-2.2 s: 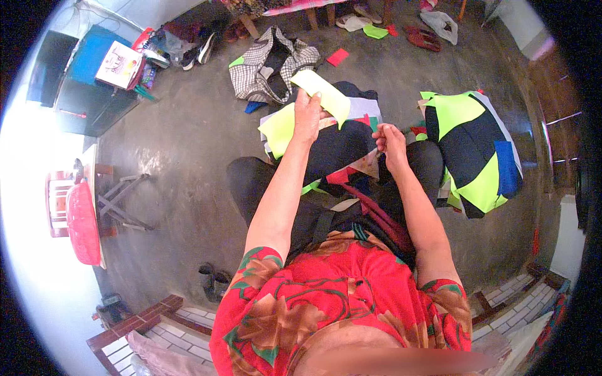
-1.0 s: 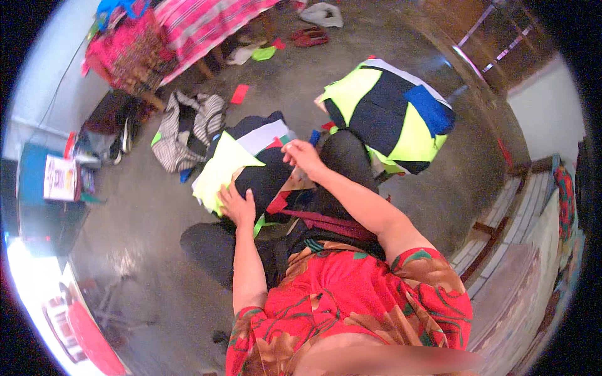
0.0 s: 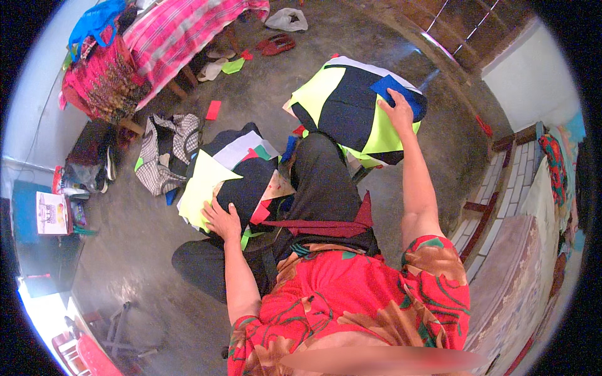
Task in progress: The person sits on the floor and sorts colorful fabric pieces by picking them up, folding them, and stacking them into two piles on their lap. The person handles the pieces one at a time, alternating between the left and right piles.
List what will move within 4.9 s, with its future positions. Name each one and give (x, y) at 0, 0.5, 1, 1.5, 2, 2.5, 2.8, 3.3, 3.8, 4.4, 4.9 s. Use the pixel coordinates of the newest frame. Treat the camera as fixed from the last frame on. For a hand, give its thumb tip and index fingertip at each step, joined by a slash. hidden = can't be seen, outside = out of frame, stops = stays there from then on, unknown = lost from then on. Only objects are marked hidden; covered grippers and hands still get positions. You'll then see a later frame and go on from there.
blue fabric piece: (400, 95) (402, 95) (366, 81) (237, 147) (234, 152) stops
neon yellow fabric piece: (383, 133) (383, 133) (383, 133) (383, 133) (383, 133) (383, 133) (383, 133) (383, 133) (384, 115) (351, 115) (271, 194)
left hand: (230, 206)/(212, 199) (230, 207)/(211, 199) (233, 204)/(214, 196) (246, 200)/(216, 195) unknown
right hand: (381, 101)/(389, 89) (385, 96)/(388, 93) (373, 81)/(370, 79) (242, 118)/(235, 122) (249, 151)/(240, 133) (247, 157)/(240, 140) (275, 148)/(268, 126) (361, 129)/(373, 112) (362, 122)/(374, 107) (365, 115)/(365, 110) (280, 168)/(270, 168)

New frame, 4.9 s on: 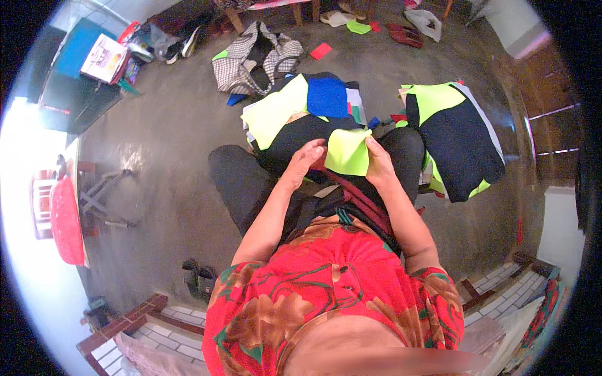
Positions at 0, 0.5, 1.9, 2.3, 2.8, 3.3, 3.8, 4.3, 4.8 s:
neon yellow fabric piece: (347, 152) (320, 143) (296, 108) stops
left hand: (320, 148)/(325, 143) (311, 136)/(310, 126) (310, 149)/(303, 131) (310, 150)/(304, 131) (310, 150)/(303, 131) (311, 149)/(303, 130) (311, 149)/(303, 131) (313, 150)/(305, 131) (318, 149)/(308, 131)
right hand: (368, 136)/(357, 130) (367, 131)/(352, 134) (351, 138)/(343, 138) (383, 138)/(376, 133) (449, 134)/(459, 126) (459, 129)/(463, 127) (467, 134)/(470, 132) (425, 117)/(428, 98) (431, 108)/(433, 104)

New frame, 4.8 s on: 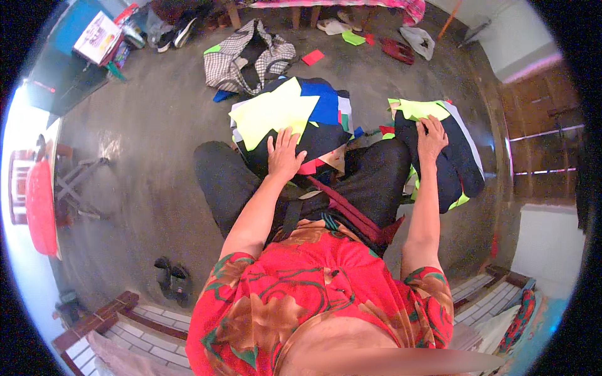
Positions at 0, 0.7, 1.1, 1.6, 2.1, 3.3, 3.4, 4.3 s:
neon yellow fabric piece: (421, 111) (330, 116) (324, 128) (319, 126) (317, 124) (323, 121) stops
black fabric piece: (461, 150) (461, 150) (461, 150) (461, 150) (461, 150) (446, 148) (438, 147) (388, 138)
left hand: (304, 153)/(297, 134) (305, 153)/(298, 133) (303, 154)/(296, 134) (303, 153)/(296, 134) (299, 153)/(293, 134) (296, 153)/(290, 133) (297, 153)/(291, 134) (361, 124)/(362, 130)
right hand: (419, 123)/(422, 120) (355, 105)/(350, 101) (344, 129)/(349, 124) (315, 140)/(320, 118) (313, 144)/(318, 119) (441, 134)/(443, 129) (418, 133)/(421, 129) (370, 144)/(374, 139)

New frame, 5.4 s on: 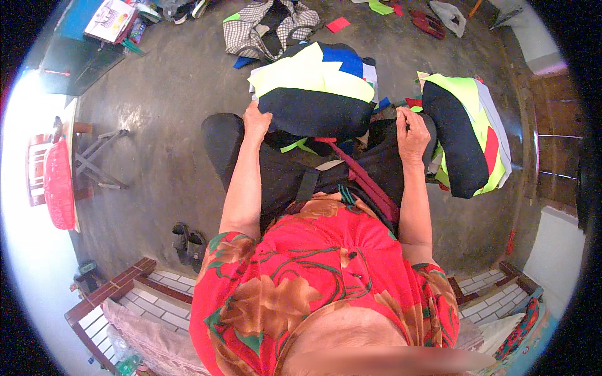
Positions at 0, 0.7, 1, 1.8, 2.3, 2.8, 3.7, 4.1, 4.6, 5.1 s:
neon yellow fabric piece: (459, 93) (459, 93) (459, 93) (459, 93) (458, 87) (383, 92) (333, 72) (335, 74) (347, 74) (347, 74)
left hand: (271, 115)/(263, 103) (277, 107)/(271, 88) (307, 124)/(305, 101) stops

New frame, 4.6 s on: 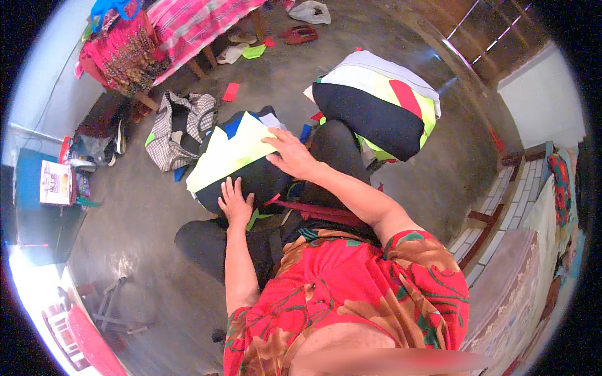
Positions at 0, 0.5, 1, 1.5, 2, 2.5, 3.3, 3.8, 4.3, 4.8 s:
black and neon yellow fabric bunch: (371, 117) (371, 117) (371, 117) (371, 117) (360, 112) (341, 129) (296, 175) (294, 178) (295, 187) (282, 192)
right hand: (271, 158)/(265, 140) (371, 127)/(379, 108) (363, 132)/(364, 114) (366, 124)/(366, 113) (377, 103)/(376, 107) (360, 110)/(351, 110) (310, 149)/(301, 154) (304, 155)/(298, 159) (301, 162)/(293, 165) (299, 162)/(288, 162)

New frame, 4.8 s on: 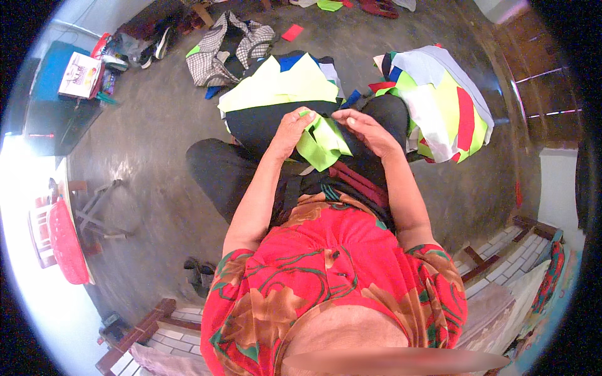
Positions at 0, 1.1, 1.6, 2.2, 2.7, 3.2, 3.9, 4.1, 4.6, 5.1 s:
black and neon yellow fabric bunch: (322, 140) (298, 112) (272, 99) (267, 102) (266, 97) (264, 96) (263, 91) (264, 90) (266, 94) (266, 98)
left hand: (315, 114)/(317, 120) (284, 86)/(293, 86) (239, 84)/(238, 85) (226, 101)/(214, 93) (278, 115)/(271, 105) (301, 96)/(296, 84) (289, 86)/(284, 85) (292, 99)/(286, 96) (299, 114)/(296, 101) (308, 98)/(302, 96)
right hand: (348, 119)/(336, 115) (374, 112)/(376, 104) (372, 111)/(373, 106) (372, 112)/(371, 107) stops

